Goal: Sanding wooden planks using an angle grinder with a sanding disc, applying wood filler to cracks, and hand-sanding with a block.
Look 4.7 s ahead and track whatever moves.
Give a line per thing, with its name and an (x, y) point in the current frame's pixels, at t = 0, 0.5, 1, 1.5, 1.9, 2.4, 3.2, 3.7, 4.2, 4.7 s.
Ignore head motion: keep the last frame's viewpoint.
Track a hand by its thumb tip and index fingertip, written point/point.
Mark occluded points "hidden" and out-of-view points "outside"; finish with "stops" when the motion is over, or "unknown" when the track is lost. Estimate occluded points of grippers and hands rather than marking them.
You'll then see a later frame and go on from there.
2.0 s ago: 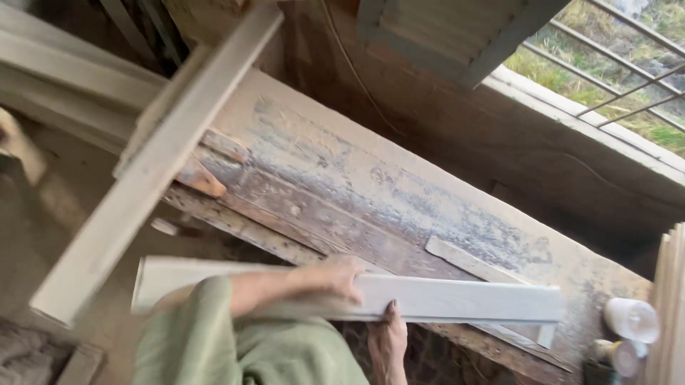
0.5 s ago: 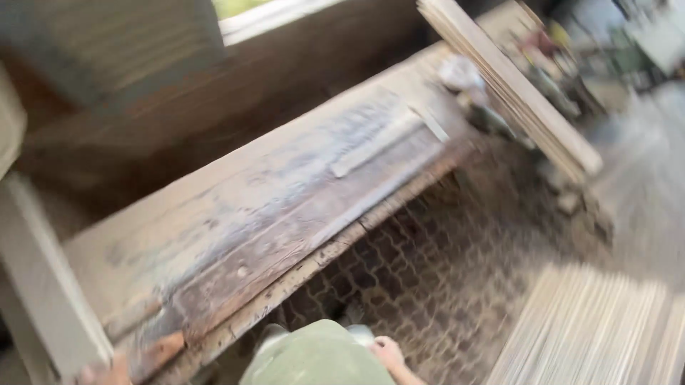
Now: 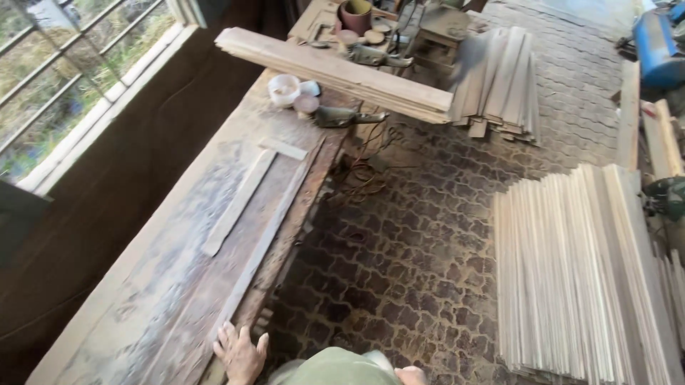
small bunch of brownish wooden planks: (334, 71) (334, 71) (334, 71) (354, 50) (358, 51) (331, 106) (245, 265) (248, 245) (232, 269) (203, 292)
left hand: (265, 338)/(245, 333) (252, 287)/(224, 285) (269, 225)/(247, 221) (297, 252)/(283, 259) (317, 281)/(321, 297) (326, 270)/(320, 280) (351, 335)/(355, 346) (288, 307)/(287, 316) (224, 307)/(212, 298) (198, 335)/(189, 332)

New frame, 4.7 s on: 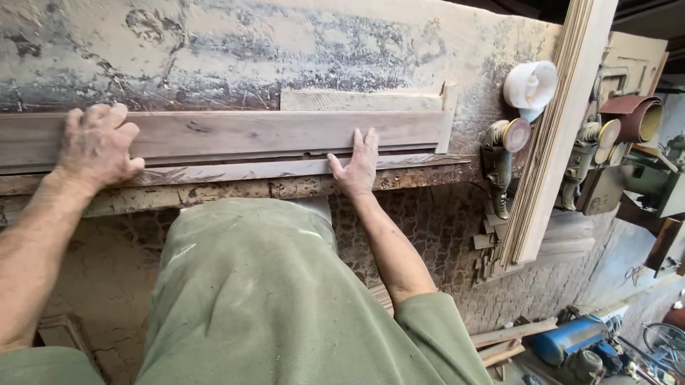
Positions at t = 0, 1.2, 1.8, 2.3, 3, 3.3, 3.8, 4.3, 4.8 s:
small bunch of brownish wooden planks: (209, 136) (218, 119) stops
white plastic tub of filler powder: (530, 86) (530, 86) (550, 79) (500, 71) (317, 53) (327, 11) stops
small white glue bottle: (603, 117) (603, 117) hidden hidden (308, 67) (312, 36) (236, 122) (166, 142) (166, 163)
left hand: (138, 156)/(126, 140) (153, 140)/(159, 161) (324, 221)/(299, 221) (311, 259)/(291, 262) (249, 334)/(239, 341) (214, 287)/(200, 293) (275, 131)/(266, 115) (220, 155)/(223, 168) (223, 164)/(214, 178)
right hand: (330, 155)/(359, 129) (489, 172)/(490, 167) (542, 87)/(555, 78) (500, 79)/(505, 55) (324, 64)/(325, 34) (330, 46)/(331, 19) (279, 140)/(278, 126) (314, 55)/(316, 49) (343, 19)/(344, 26)

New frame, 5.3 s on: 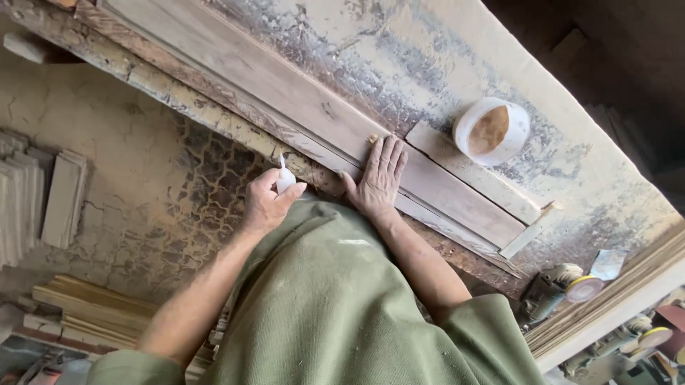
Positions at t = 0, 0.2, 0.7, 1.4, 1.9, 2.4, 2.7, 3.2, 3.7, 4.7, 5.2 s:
small white glue bottle: (285, 179) (282, 175) (257, 156) (262, 141) (312, 147) (321, 149) (315, 146) (320, 140) (313, 142) (325, 171) (350, 181)
left hand: (307, 185)/(293, 184) (303, 182)/(289, 185) (273, 157)/(262, 170) (280, 146)/(267, 150) (318, 151)/(310, 158) (325, 155)/(316, 161) (320, 152)/(312, 160) (325, 148)/(317, 153) (318, 148)/(311, 154) (332, 179)/(326, 178) (356, 189)/(340, 194)
right hand: (341, 167)/(379, 136) (302, 143)/(342, 100) (320, 179)/(362, 134) (291, 171)/(314, 120) (366, 206)/(401, 166) (371, 205)/(405, 165) (373, 204)/(406, 166) (373, 205)/(407, 167) (372, 207)/(406, 168) (328, 193)/(353, 151) (390, 223)/(438, 198)

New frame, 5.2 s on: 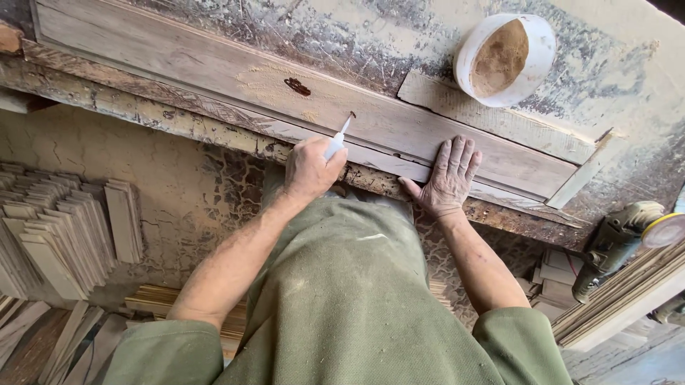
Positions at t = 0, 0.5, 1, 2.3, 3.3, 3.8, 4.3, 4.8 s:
small white glue bottle: (335, 144) (340, 143) (339, 140) (95, 66) (40, 39) (21, 32) (123, 89) (153, 150)
left hand: (343, 152)/(328, 161) (346, 151)/(332, 159) (344, 146)/(332, 156) (109, 69)/(112, 83) (47, 43)/(53, 51) (24, 40)/(37, 48) (128, 99)/(126, 92) (172, 155)/(165, 162)
right hand: (397, 181)/(446, 141) (399, 180)/(448, 140) (401, 177)/(451, 137) (366, 162)/(423, 124) (359, 133)/(419, 125) (357, 136)/(414, 119) (445, 66)/(455, 58) (478, 62)/(472, 70)

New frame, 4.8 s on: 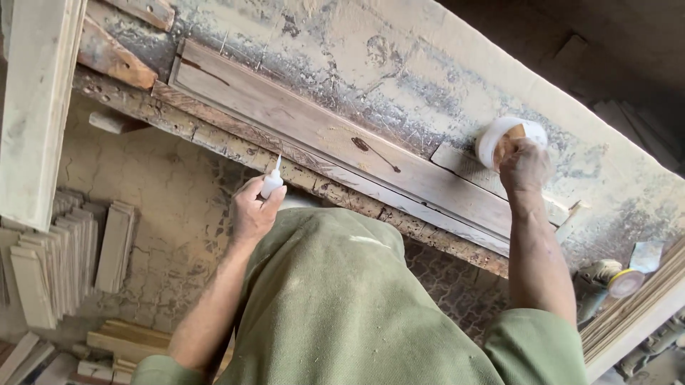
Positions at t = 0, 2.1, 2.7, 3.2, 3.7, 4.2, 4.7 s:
small white glue bottle: (272, 182) (374, 283) (250, 268) (223, 193) (103, 52) (123, 53) (98, 39)
pale blue sandpaper piece: (645, 257) (544, 241) (417, 173) (394, 174) (399, 139) (180, 43) (180, 41)
left hand: (287, 188)/(277, 193) (393, 289)/(384, 278) (271, 268)/(261, 259) (247, 195)/(236, 181) (134, 61)/(117, 38) (140, 71)/(142, 52) (105, 52)/(111, 33)
right hand: (511, 146)/(505, 151) (555, 253)/(562, 244) (418, 192)/(415, 171) (393, 188)/(393, 173) (387, 147)/(395, 127) (204, 69)/(187, 34) (194, 66)/(185, 35)

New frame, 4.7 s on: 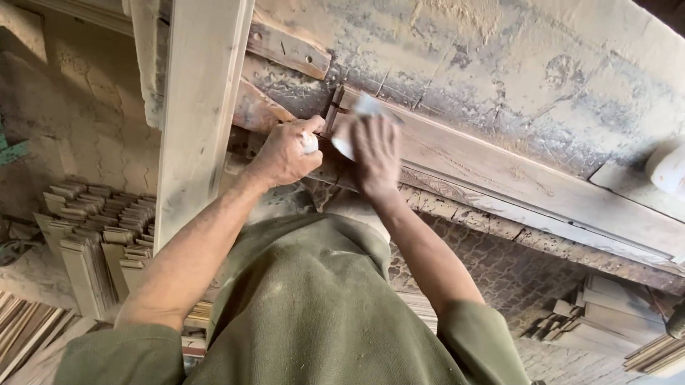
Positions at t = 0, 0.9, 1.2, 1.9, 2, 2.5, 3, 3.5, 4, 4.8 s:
small white glue bottle: (309, 142) (297, 118) (295, 112) (296, 114) (291, 111) (282, 122) (279, 124) (295, 151) (317, 142) (324, 146)
pale blue sandpaper piece: (361, 126) (331, 99) (446, 144) (344, 120) (330, 105) (312, 131) (324, 137) (395, 166) (410, 166) (413, 165)
left hand: (315, 153)/(319, 135) (298, 136)/(297, 119) (297, 136)/(296, 120) (289, 136)/(297, 118) (288, 134)/(293, 117) (285, 141)/(286, 122) (277, 144)/(282, 126) (303, 152)/(292, 147) (324, 148)/(318, 154) (329, 147)/(327, 155)
right hand: (366, 144)/(365, 120) (330, 131)/(322, 106) (440, 174)/(436, 142) (348, 134)/(335, 118) (336, 125)/(322, 109) (326, 135)/(309, 119) (344, 131)/(309, 125) (410, 171)/(384, 159) (427, 180)/(402, 159) (426, 181)/(405, 157)

